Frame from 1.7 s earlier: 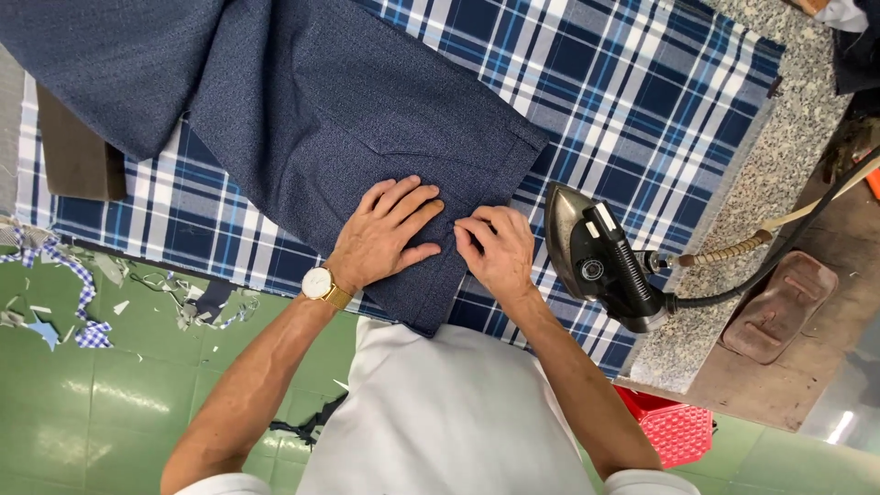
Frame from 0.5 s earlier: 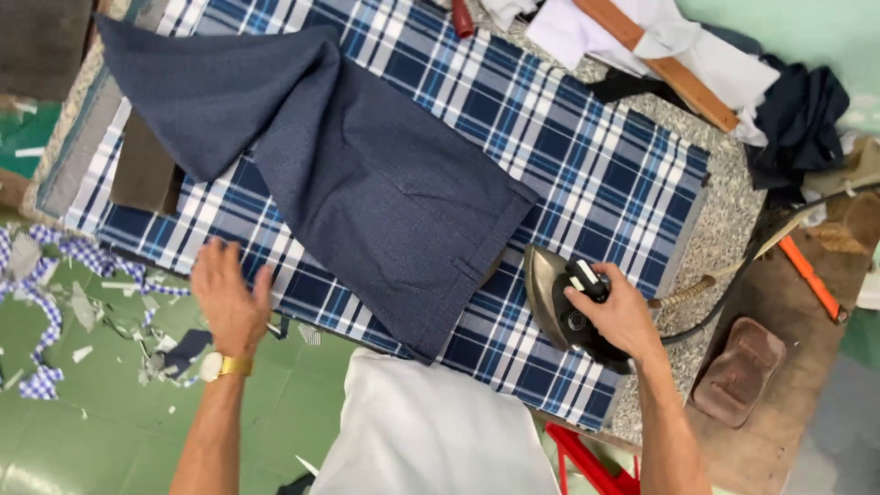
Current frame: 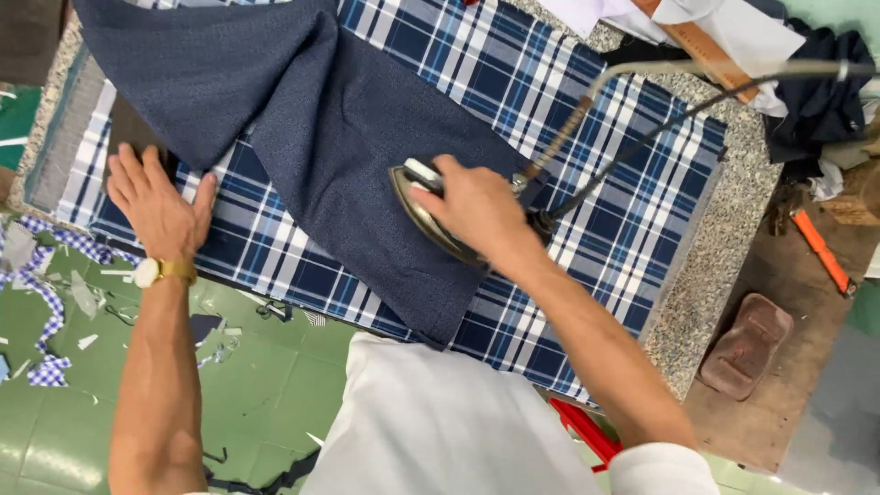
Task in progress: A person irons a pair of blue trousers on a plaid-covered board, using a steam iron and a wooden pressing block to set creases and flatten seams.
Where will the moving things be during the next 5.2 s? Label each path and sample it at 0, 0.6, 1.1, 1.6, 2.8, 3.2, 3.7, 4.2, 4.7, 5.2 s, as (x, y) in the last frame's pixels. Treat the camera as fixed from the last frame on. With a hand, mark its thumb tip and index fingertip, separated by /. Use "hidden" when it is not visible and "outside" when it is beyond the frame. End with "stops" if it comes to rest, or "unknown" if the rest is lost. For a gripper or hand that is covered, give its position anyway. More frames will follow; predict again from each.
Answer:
steam iron: (454, 209) (456, 211) (462, 210) (461, 208) (596, 335) (640, 315) (649, 290) (652, 289) (646, 286) (649, 280)
dark wooden pressing block: (137, 138) (140, 143) (165, 176) (184, 294) (464, 214) stops
left hand: (210, 174)/(153, 150) (176, 176)/(143, 154) (208, 204)/(159, 185) (181, 332)/(201, 277) (448, 235)/(488, 220) stops
right hand: (413, 196)/(438, 181) (413, 203)/(441, 187) (416, 200)/(445, 188) (414, 199)/(444, 188) (577, 300)/(589, 313) (644, 275)/(652, 302) (656, 245)/(664, 270) (655, 244)/(666, 267) (650, 247)/(662, 266) (655, 240)/(666, 262)

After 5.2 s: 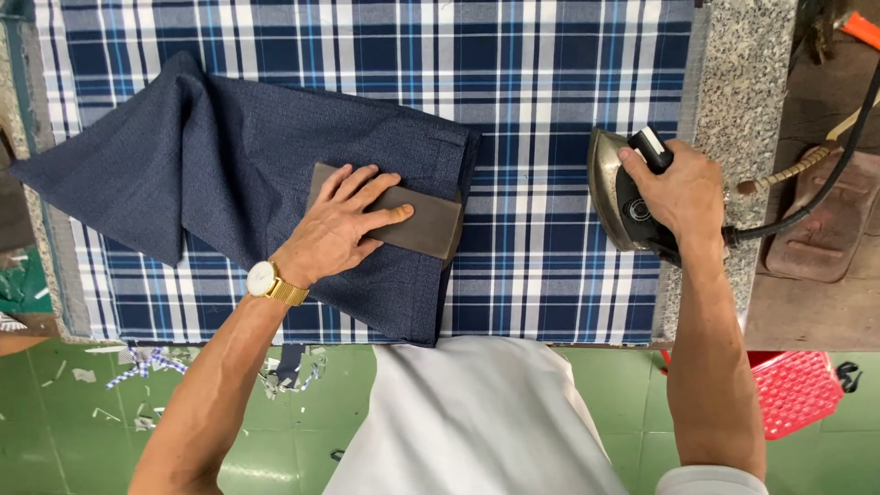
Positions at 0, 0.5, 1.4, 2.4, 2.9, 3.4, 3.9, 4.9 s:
dark wooden pressing block: (385, 210) (415, 222) (457, 61) stops
left hand: (378, 244)/(409, 212) (407, 242)/(446, 219) (402, 285)/(385, 290) (391, 326)/(394, 309) (336, 243)/(316, 207) (384, 306)/(337, 252) (371, 316)/(303, 282) (297, 349)/(256, 332)
right hand: (624, 152)/(653, 169) (620, 147)/(651, 170) (487, 222)/(488, 204) (483, 244)/(480, 237) (380, 308)/(387, 241) (385, 311)/(389, 241) (382, 304)/(365, 257) (619, 184)/(657, 130)

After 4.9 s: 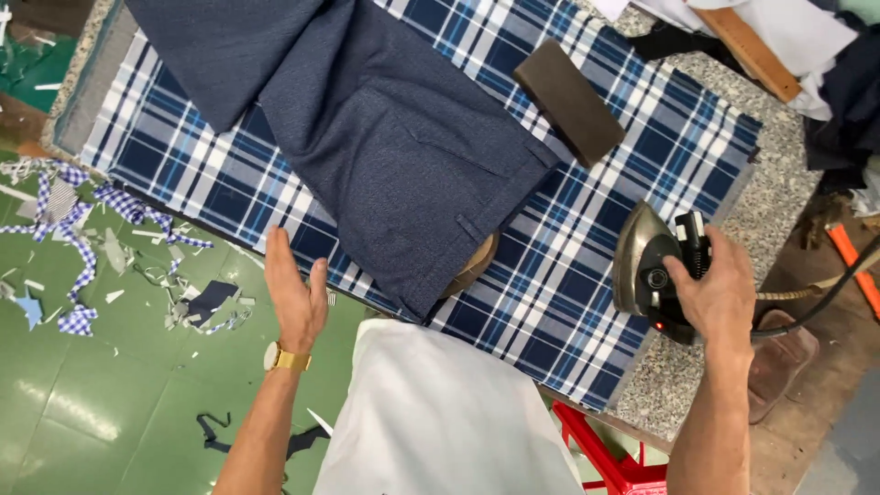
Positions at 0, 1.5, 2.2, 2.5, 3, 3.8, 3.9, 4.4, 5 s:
steam iron: (663, 271) (403, 234) (409, 230) (420, 237) (423, 238) (441, 265) (453, 275) (614, 413) (782, 433)
dark wooden pressing block: (568, 102) (568, 102) (568, 102) (571, 115) (484, 140) (295, 193) (319, 202) (403, 248) (394, 249)
left hand: (321, 262)/(283, 228) (414, 299)/(349, 227) (429, 103)/(431, 56) (532, 118)/(583, 67) unknown
right hand: (669, 252)/(714, 225) (344, 235)/(355, 207) (340, 240)/(360, 225) (354, 252)/(356, 214) (354, 252)/(360, 223) (377, 263)/(397, 252) (393, 279)/(413, 269) (601, 378)/(615, 378) (800, 398)/(794, 441)

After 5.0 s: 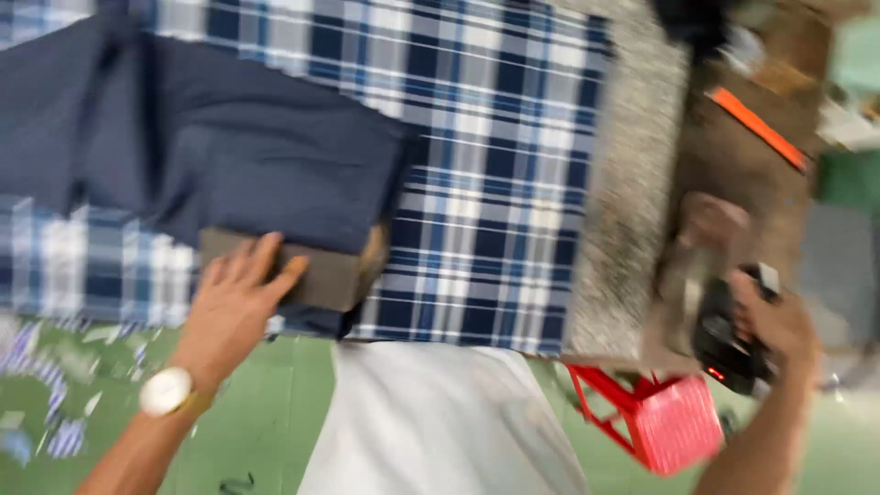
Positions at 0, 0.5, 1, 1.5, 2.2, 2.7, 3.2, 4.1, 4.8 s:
steam iron: (722, 316) (708, 289) (695, 263) stops
left hand: (265, 299)/(300, 261) (292, 285)/(299, 254) (288, 291)/(298, 255) (287, 294)/(301, 257) (289, 298)/(302, 259) (283, 294)/(299, 257) (285, 295)/(298, 257) (284, 298)/(298, 259) (278, 292)/(302, 258)

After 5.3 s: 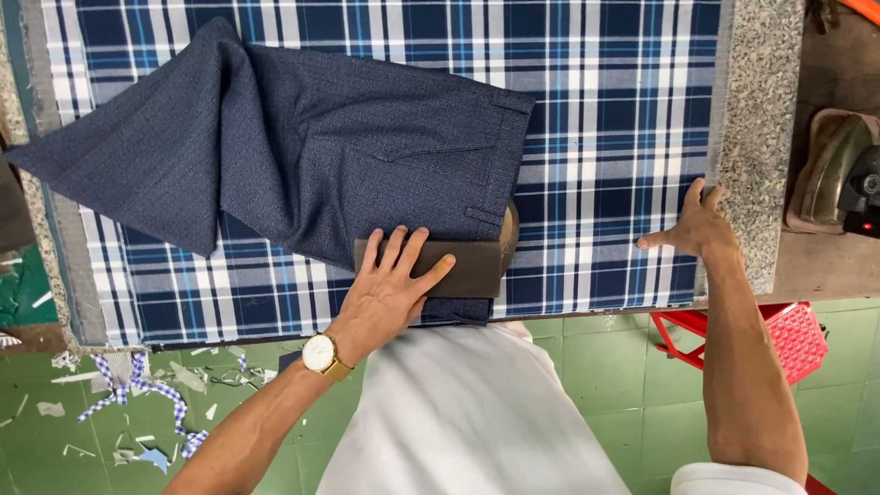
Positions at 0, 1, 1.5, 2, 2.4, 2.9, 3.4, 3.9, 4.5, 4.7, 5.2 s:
dark wooden pressing block: (428, 267) (426, 266) (425, 267) (426, 267) (425, 267) (426, 268) (427, 270) (253, 258) (364, 89) (434, 29) (482, 14)
left hand: (422, 289)/(451, 257) (421, 295)/(452, 256) (421, 297)/(452, 256) (422, 295)/(451, 257) (422, 294)/(451, 257) (419, 293)/(450, 257) (419, 294)/(450, 258) (301, 294)/(257, 274) (371, 145)/(343, 98) (433, 77)/(438, 24) (544, 149)/(516, 105)

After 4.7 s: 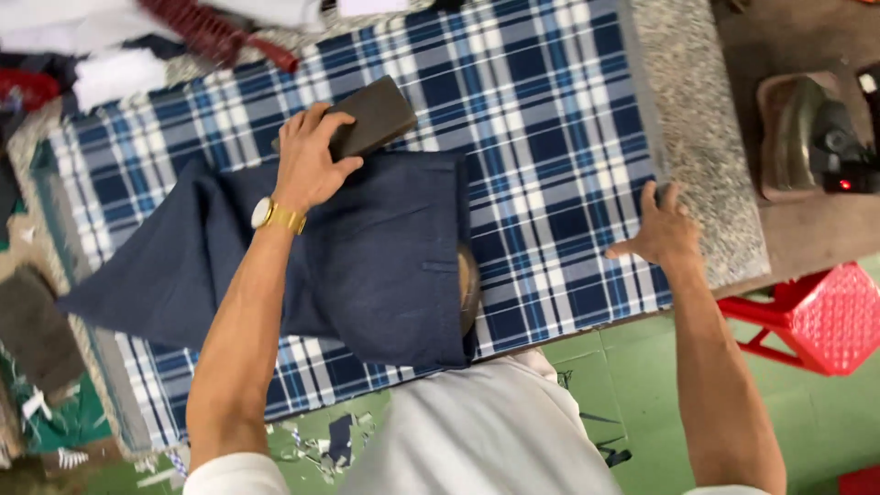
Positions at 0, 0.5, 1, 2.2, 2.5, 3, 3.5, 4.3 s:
blue trousers: (296, 261) (296, 261) (300, 255) (305, 260) (305, 260) (291, 271) (291, 308) outside
dark wooden pressing block: (355, 124) (402, 95) stops
tan tailor's pressing ham: (467, 289) (467, 289) (443, 281) (620, 72) (620, 44) stops
left hand: (362, 163)/(353, 122) (463, 201)/(432, 169) (419, 280)/(405, 245) (491, 300)/(473, 279) (493, 346)/(459, 314) (466, 362)/(446, 325) (460, 430)/(450, 392) outside
right hand: (604, 255)/(652, 184) (603, 258)/(649, 184) (452, 280)/(467, 245) (697, 89)/(697, 102) (550, 88)/(547, 82) (424, 172)/(442, 151) (516, 206)/(507, 182) outside

